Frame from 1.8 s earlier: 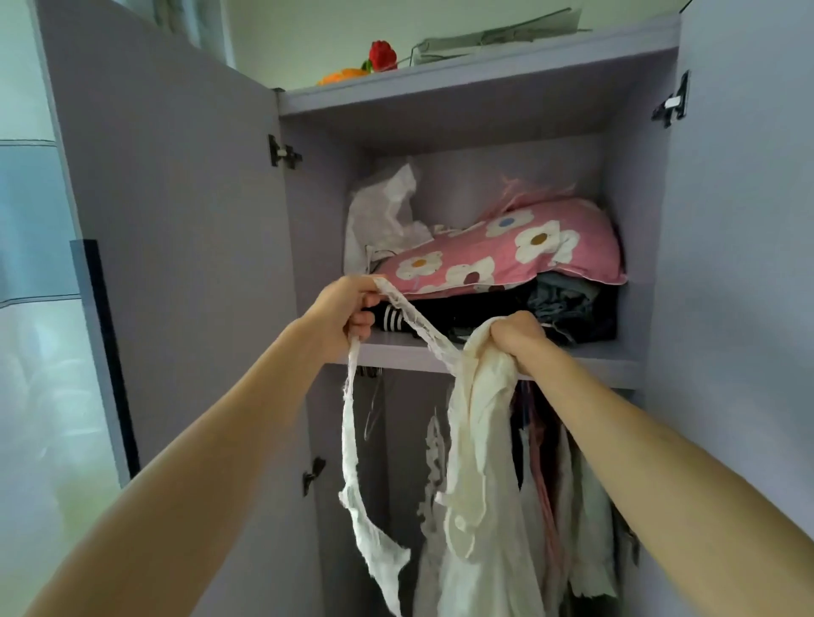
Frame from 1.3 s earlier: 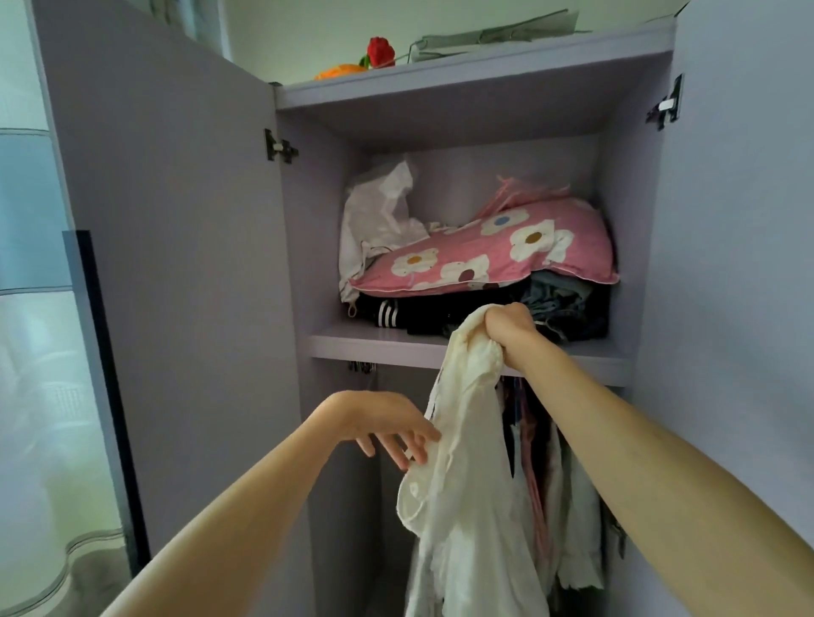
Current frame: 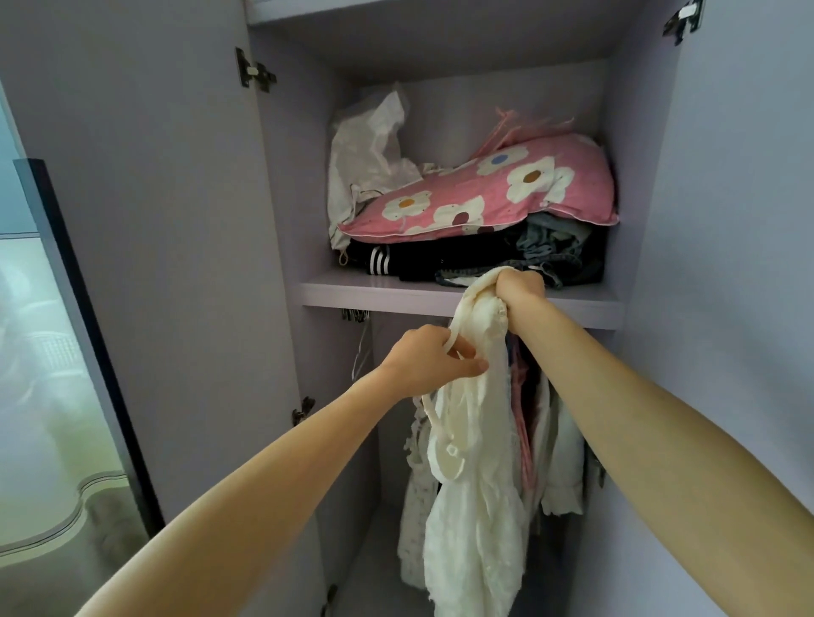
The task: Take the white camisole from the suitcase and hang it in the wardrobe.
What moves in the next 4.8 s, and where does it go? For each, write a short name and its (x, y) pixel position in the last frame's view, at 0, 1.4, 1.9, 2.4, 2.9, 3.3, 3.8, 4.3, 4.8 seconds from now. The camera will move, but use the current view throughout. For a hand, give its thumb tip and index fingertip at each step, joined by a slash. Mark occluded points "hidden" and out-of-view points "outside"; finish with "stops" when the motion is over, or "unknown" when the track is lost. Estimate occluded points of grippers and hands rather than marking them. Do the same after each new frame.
white camisole: (476, 458) (410, 453) (417, 441) (418, 443) (455, 452) (442, 444) (368, 404) (271, 383) (273, 404)
left hand: (486, 363)/(470, 365) (342, 283)/(339, 283) (409, 230)/(411, 245) (409, 223)/(404, 247) (448, 313)/(415, 300) (381, 273)/(380, 273) (316, 251)/(318, 244) (256, 269)/(250, 232) (255, 285)/(248, 245)
right hand: (505, 286)/(502, 280) (495, 268)/(481, 276) (426, 229)/(458, 242) (405, 243)/(430, 274) (418, 240)/(446, 268) (426, 287)/(461, 279) (370, 269)/(373, 279) (356, 352)/(358, 357) (350, 368)/(355, 367)

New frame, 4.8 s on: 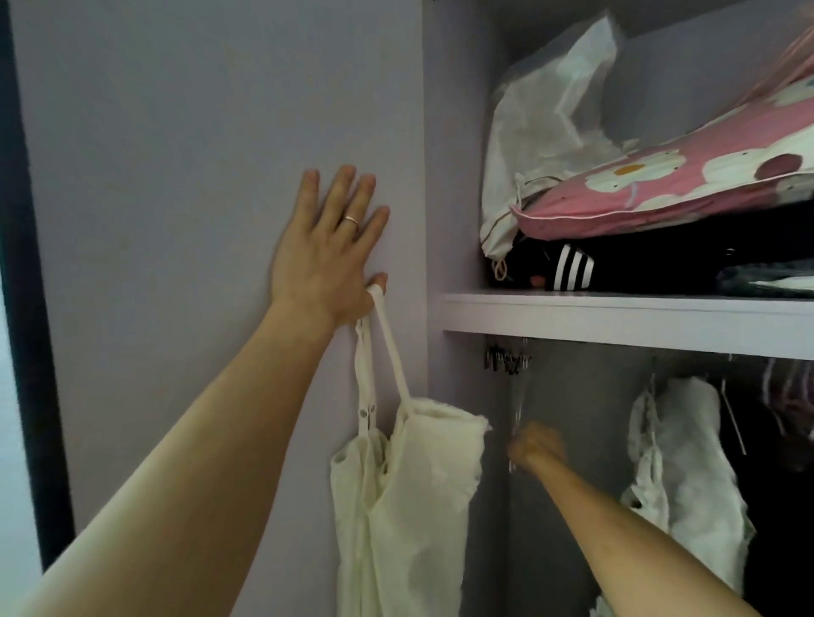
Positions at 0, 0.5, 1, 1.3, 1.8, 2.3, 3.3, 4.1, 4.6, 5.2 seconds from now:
white camisole: (407, 515) (407, 523) outside outside outside hidden hidden outside outside hidden
white wire hanger: (519, 420) (572, 398) (687, 474) (747, 304) outside outside outside outside outside outside
left hand: (394, 265)/(390, 190) (389, 273)/(388, 212) (502, 415)/(527, 387) (680, 345)/(658, 373) outside outside outside (623, 264)/(666, 248) (620, 226)/(631, 229) (753, 253)/(752, 281)
right hand: (516, 449)/(522, 449) (568, 396)/(573, 411) (741, 452)/(812, 524) outside outside outside outside outside outside outside

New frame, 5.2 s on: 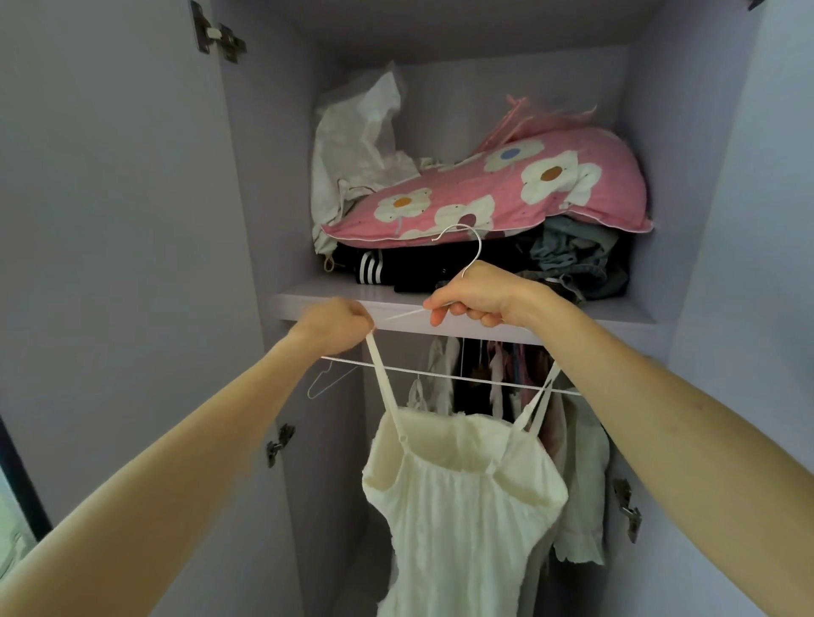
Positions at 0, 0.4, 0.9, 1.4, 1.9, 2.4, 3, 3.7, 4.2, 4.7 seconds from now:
white camisole: (460, 522) (465, 522) (439, 460) (430, 370) (388, 468) (351, 528) (348, 442) (370, 418) (369, 437) (359, 449)
white wire hanger: (452, 337) (446, 332) (442, 240) (432, 117) (486, 305) (427, 448) (383, 385) (396, 368) (395, 361) (380, 366)
left hand: (365, 324)/(372, 331) (411, 295)/(381, 325) (311, 336)/(303, 343) (470, 423)/(408, 400) (358, 458)/(336, 454) (323, 446)/(300, 424) (370, 387)/(367, 370) (372, 363)/(363, 348) (370, 430)/(375, 430) (379, 416)/(382, 418)
right hand: (428, 306)/(435, 322) (447, 288)/(458, 311) (515, 226)/(535, 270) (516, 105)/(517, 148) (548, 299)/(568, 344) (449, 451)/(447, 482) (380, 405)/(377, 407) (397, 364)/(389, 365) (398, 385)/(394, 378) (393, 418)/(398, 422)

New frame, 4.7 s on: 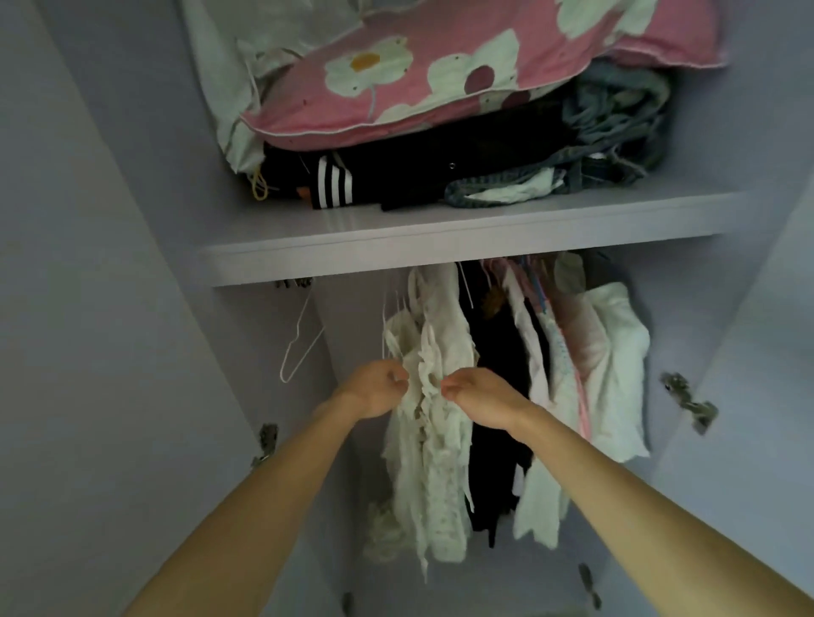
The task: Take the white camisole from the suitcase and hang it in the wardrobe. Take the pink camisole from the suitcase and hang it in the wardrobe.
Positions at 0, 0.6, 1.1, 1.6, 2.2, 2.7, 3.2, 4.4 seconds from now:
white camisole: (404, 439) (457, 488) stops
left hand: (407, 384)/(411, 386) outside outside outside outside outside outside outside
right hand: (443, 387)/(442, 388) outside outside outside outside outside outside outside

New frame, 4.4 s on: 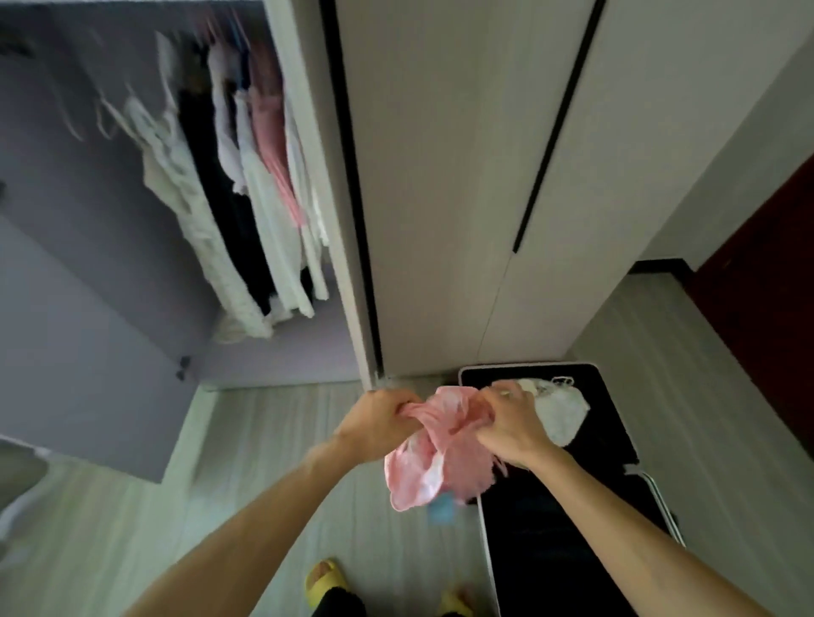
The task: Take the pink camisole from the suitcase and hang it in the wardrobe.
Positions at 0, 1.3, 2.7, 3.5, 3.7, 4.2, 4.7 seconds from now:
pink gingham camisole: (439, 452) (91, 435) (70, 317) outside outside outside outside
white wire hanger: (61, 102) (61, 102) (61, 102) (61, 102) (61, 102) (56, 91) (58, 71)
left hand: (419, 411)/(421, 415) (44, 379)/(57, 378) (47, 289)/(29, 283) outside outside outside outside
right hand: (481, 429)/(474, 417) (131, 321)/(103, 316) (43, 248)/(60, 246) outside outside outside/(3, 105) outside

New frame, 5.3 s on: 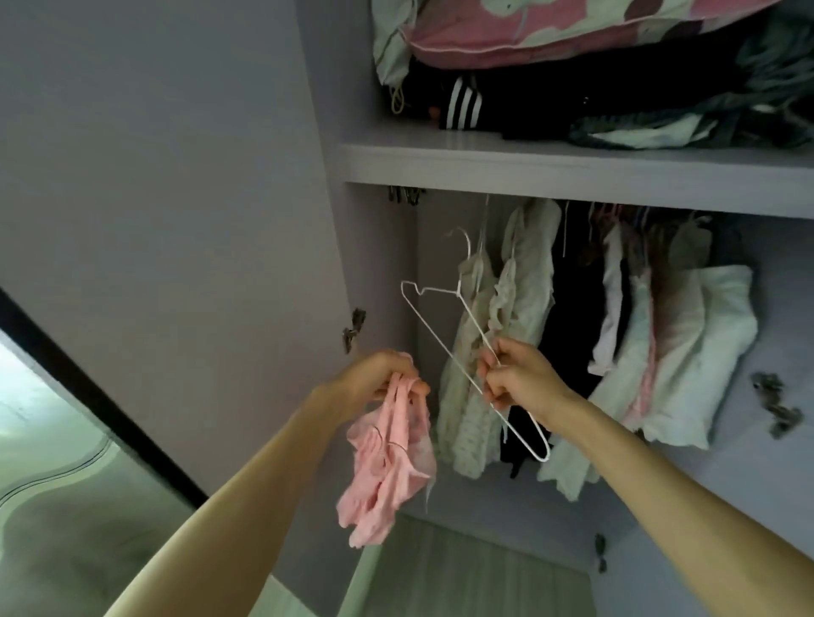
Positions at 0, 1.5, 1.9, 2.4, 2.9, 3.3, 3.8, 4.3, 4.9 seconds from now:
pink gingham camisole: (385, 464) (585, 576) (578, 536) (592, 510) (549, 505) (564, 481) (611, 540) (548, 471) (509, 486)
white wire hanger: (468, 350) (607, 311) (594, 300) (555, 359) (560, 382) (549, 395) (551, 395) (526, 384) (484, 351)
left hand: (414, 376)/(415, 377) (606, 475)/(572, 490) (596, 444)/(621, 458) (593, 427)/(605, 432) (421, 380)/(431, 382) (466, 374)/(480, 376) (502, 415)/(510, 401) (501, 360)/(492, 392) (433, 352)/(426, 323)
right hand: (495, 390)/(492, 370) (675, 283)/(669, 290) (659, 268)/(651, 270) (579, 314)/(576, 312) (564, 344)/(567, 357) (543, 363)/(553, 375) (547, 373)/(546, 375) (630, 383)/(618, 382) (564, 358)/(563, 372)

